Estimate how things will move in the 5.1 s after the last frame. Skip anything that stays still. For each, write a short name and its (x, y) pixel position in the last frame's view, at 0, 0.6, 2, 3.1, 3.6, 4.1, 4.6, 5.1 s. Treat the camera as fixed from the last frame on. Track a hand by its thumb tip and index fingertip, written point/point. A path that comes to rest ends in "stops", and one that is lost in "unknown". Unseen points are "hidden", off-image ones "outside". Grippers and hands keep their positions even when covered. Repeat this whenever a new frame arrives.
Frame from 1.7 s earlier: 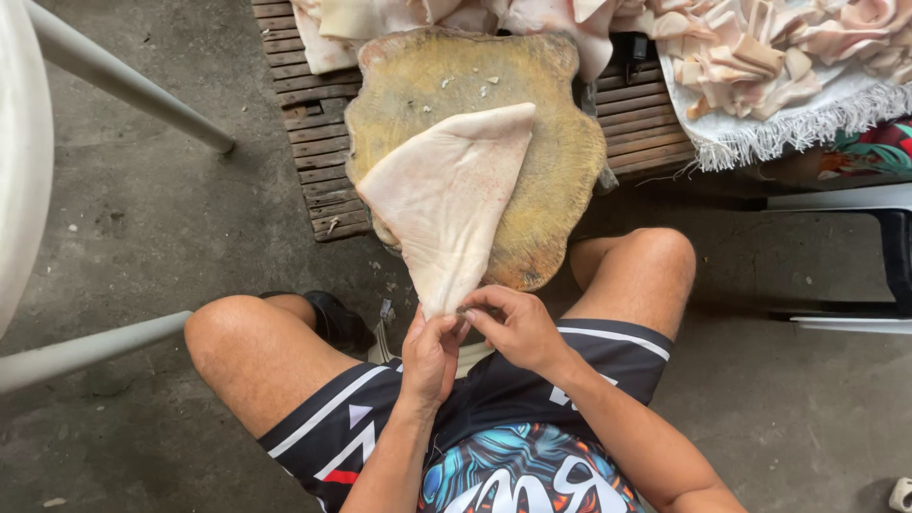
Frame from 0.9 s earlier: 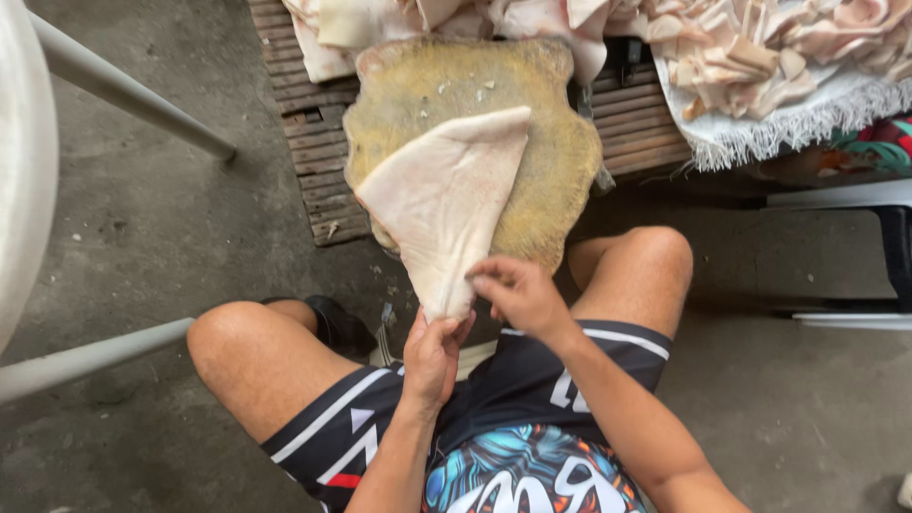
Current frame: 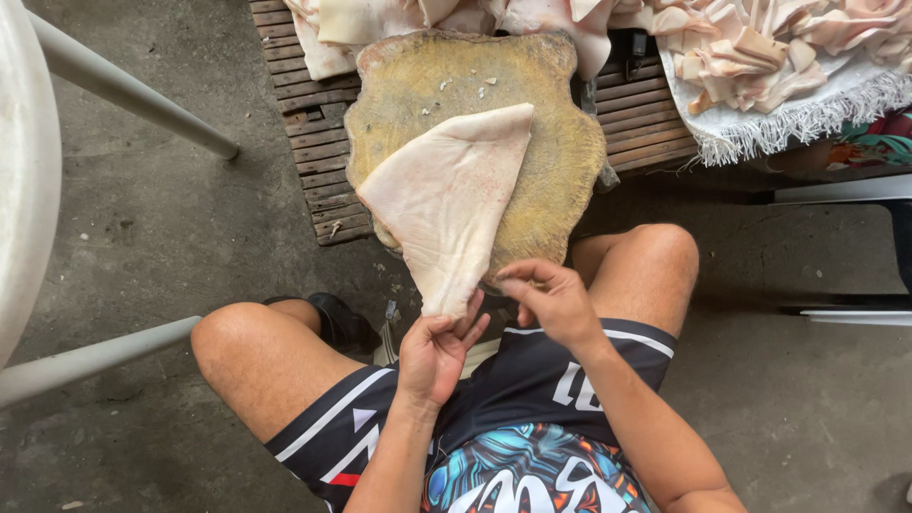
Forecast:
small razor blade: (496, 282) (496, 266) (475, 284) (466, 304) (466, 306) (504, 280) (480, 269) (489, 266)
left hand: (444, 320)/(457, 286) (456, 298)/(461, 297) (454, 301)/(446, 322) (456, 304)/(455, 314) (458, 302)/(457, 314) (465, 307)/(471, 321) (468, 317)/(475, 318) (452, 293)/(456, 292)
right hand: (502, 291)/(495, 281) (504, 269)/(498, 261) (478, 294)/(474, 287) (479, 299)/(473, 293) (481, 299)/(475, 291) (517, 283)/(509, 274) (484, 281)/(477, 272) (501, 268)/(498, 259)

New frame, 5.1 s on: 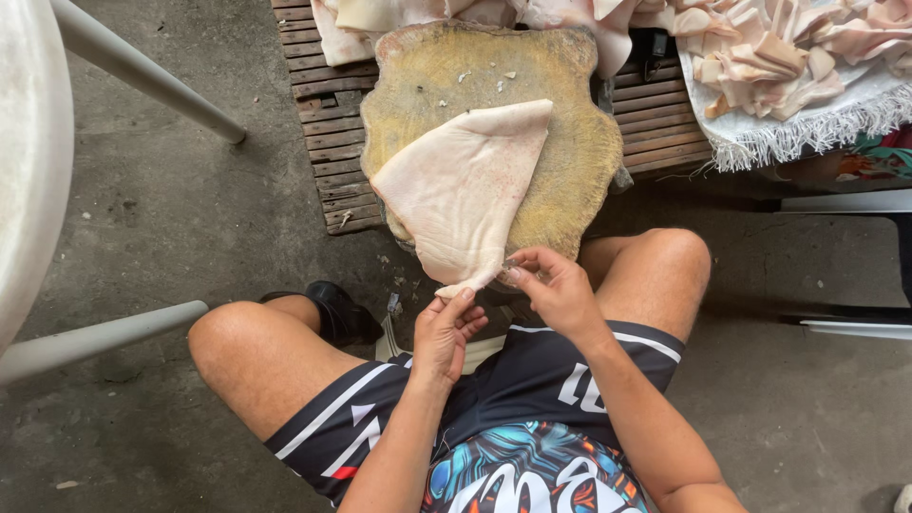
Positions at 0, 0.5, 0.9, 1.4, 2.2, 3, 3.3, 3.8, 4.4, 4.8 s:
triangular piece of pork skin: (462, 185) (466, 185) (470, 190) (467, 196) (464, 210) (470, 201) (468, 205) (470, 197) stops
small razor blade: (504, 268) (488, 273) hidden hidden (500, 235) (507, 268) (481, 266) (469, 302) (467, 302) (487, 289)
left hand: (464, 292)/(468, 292) (459, 307)/(461, 289) (423, 288)/(441, 301) (452, 281)/(448, 273) (441, 289)/(452, 278) (460, 294)/(459, 283) (466, 312)/(470, 295) (467, 315)/(476, 293) (467, 317)/(480, 299) (465, 316)/(475, 302)
right hand: (516, 270)/(513, 261) (491, 285)/(487, 275) (551, 321)/(546, 314) (521, 211)/(517, 205) (511, 237)/(509, 230) (515, 276)/(515, 272) (490, 273)/(492, 265) (478, 290)/(477, 281) (478, 284)/(477, 274) (493, 293)/(489, 286)

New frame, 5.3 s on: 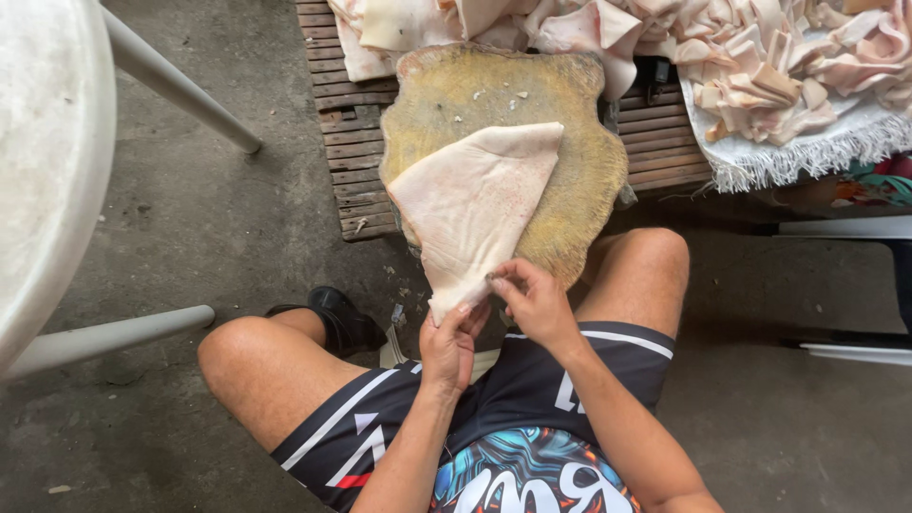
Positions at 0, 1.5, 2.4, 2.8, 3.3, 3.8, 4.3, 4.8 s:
small razor blade: (489, 278) (478, 307) (485, 294) (479, 299) (486, 297) (488, 268) (482, 291) (458, 320)
left hand: (464, 306)/(462, 285) (462, 309)/(470, 298) (463, 315)/(468, 291) (466, 327)/(466, 293) (468, 334)/(466, 296) (456, 290)/(462, 282) (443, 314)/(453, 284) (444, 322)/(455, 296)
right hand: (497, 286)/(495, 280) (492, 310)/(489, 303) (488, 300)/(483, 294) (486, 309)/(481, 299) (491, 306)/(487, 299) (497, 272)/(494, 267) (479, 298)/(475, 289) (473, 310)/(471, 298)

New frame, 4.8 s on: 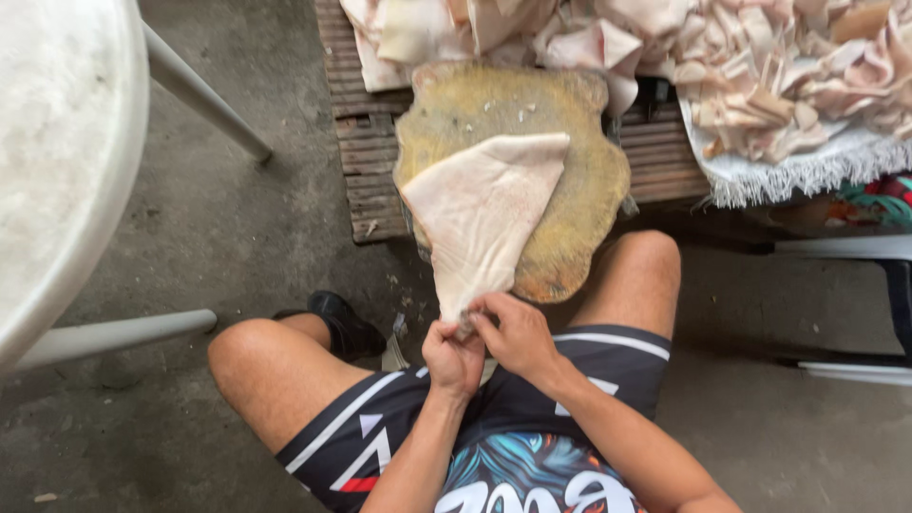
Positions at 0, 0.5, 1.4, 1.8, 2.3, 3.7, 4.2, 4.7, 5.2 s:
triangular piece of pork skin: (482, 215) (480, 218) (506, 197) (506, 197) (506, 197) (484, 197) (477, 192) (483, 198) (484, 203)
small razor blade: (467, 313) (497, 278) (511, 320) (490, 333) (483, 345) (514, 259) (483, 254) (489, 277) (489, 299)
left hand: (451, 318)/(463, 293) (444, 323)/(458, 296) (465, 345)/(473, 341) (490, 351)/(491, 346) (477, 358)/(477, 358) (464, 292)/(470, 271) (456, 305)/(466, 276) stops
right hand: (481, 304)/(480, 293) (501, 295)/(500, 286) (522, 323)/(512, 324) (492, 337)/(485, 339) (491, 318)/(486, 325) (515, 263)/(511, 251) (492, 273)/(483, 266) (489, 281)/(482, 272) (498, 293)/(494, 282)

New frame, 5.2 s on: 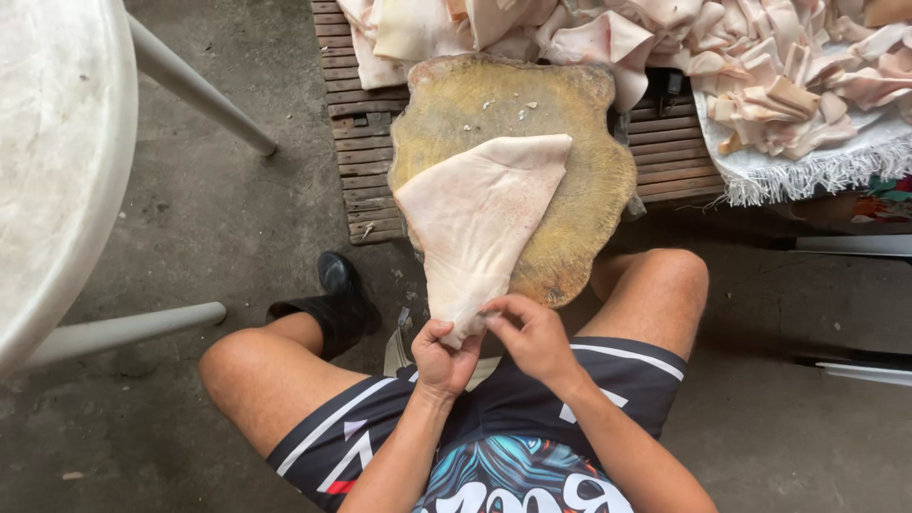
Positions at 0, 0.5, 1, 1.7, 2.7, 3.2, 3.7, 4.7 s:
triangular piece of pork skin: (479, 218) (478, 214) (482, 209) (484, 210) (473, 195) stops
small razor blade: (486, 315) (504, 294) (518, 299) (486, 319) (218, 265) (283, 274) (468, 318) hidden
left hand: (447, 319)/(466, 285) (443, 318)/(460, 284) (476, 300)/(485, 299) (468, 301)/(485, 313) (200, 266)/(203, 260) (266, 275)/(270, 268) (452, 316)/(455, 315) (458, 336)/(447, 275)
right hand: (496, 309)/(492, 297) (507, 304)/(505, 293) (518, 305)/(516, 296) (495, 319)/(488, 309) (389, 257)/(387, 209) (433, 324)/(422, 313) (478, 336)/(467, 309) (452, 236)/(447, 234)

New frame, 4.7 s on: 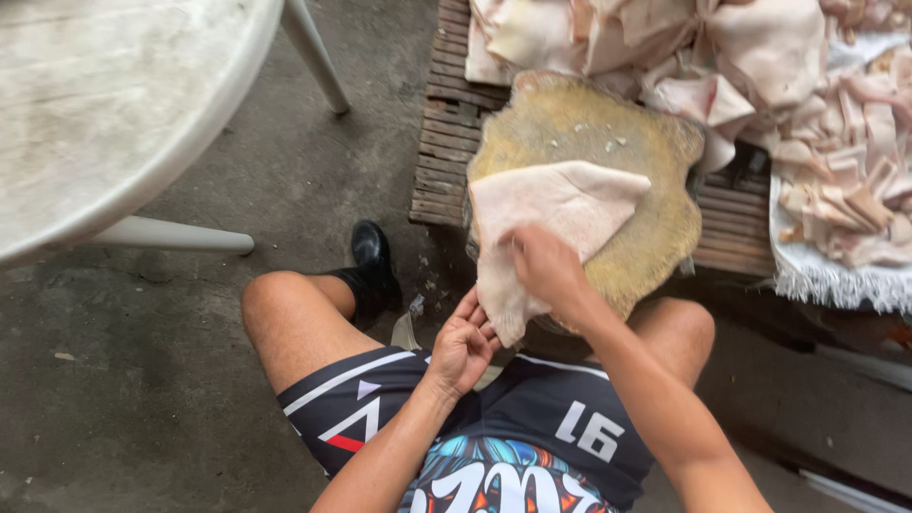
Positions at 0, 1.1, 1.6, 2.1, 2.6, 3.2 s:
triangular piece of pork skin: (547, 222) (548, 235) (543, 234) (539, 237) (575, 249) (575, 249)
small razor blade: hidden (564, 305) (530, 323) (518, 334) (550, 339) (299, 101)
left hand: (484, 342)/(489, 282) (506, 317)/(512, 299) (501, 318)/(517, 314) (497, 324)/(517, 319) (549, 352)/(536, 329) (277, 112)/(278, 104)
right hand: (509, 249)/(505, 245) (568, 317)/(567, 306) (540, 329)/(535, 318) (529, 344)/(524, 332) (568, 350)/(570, 308) (755, 268)/(746, 276)

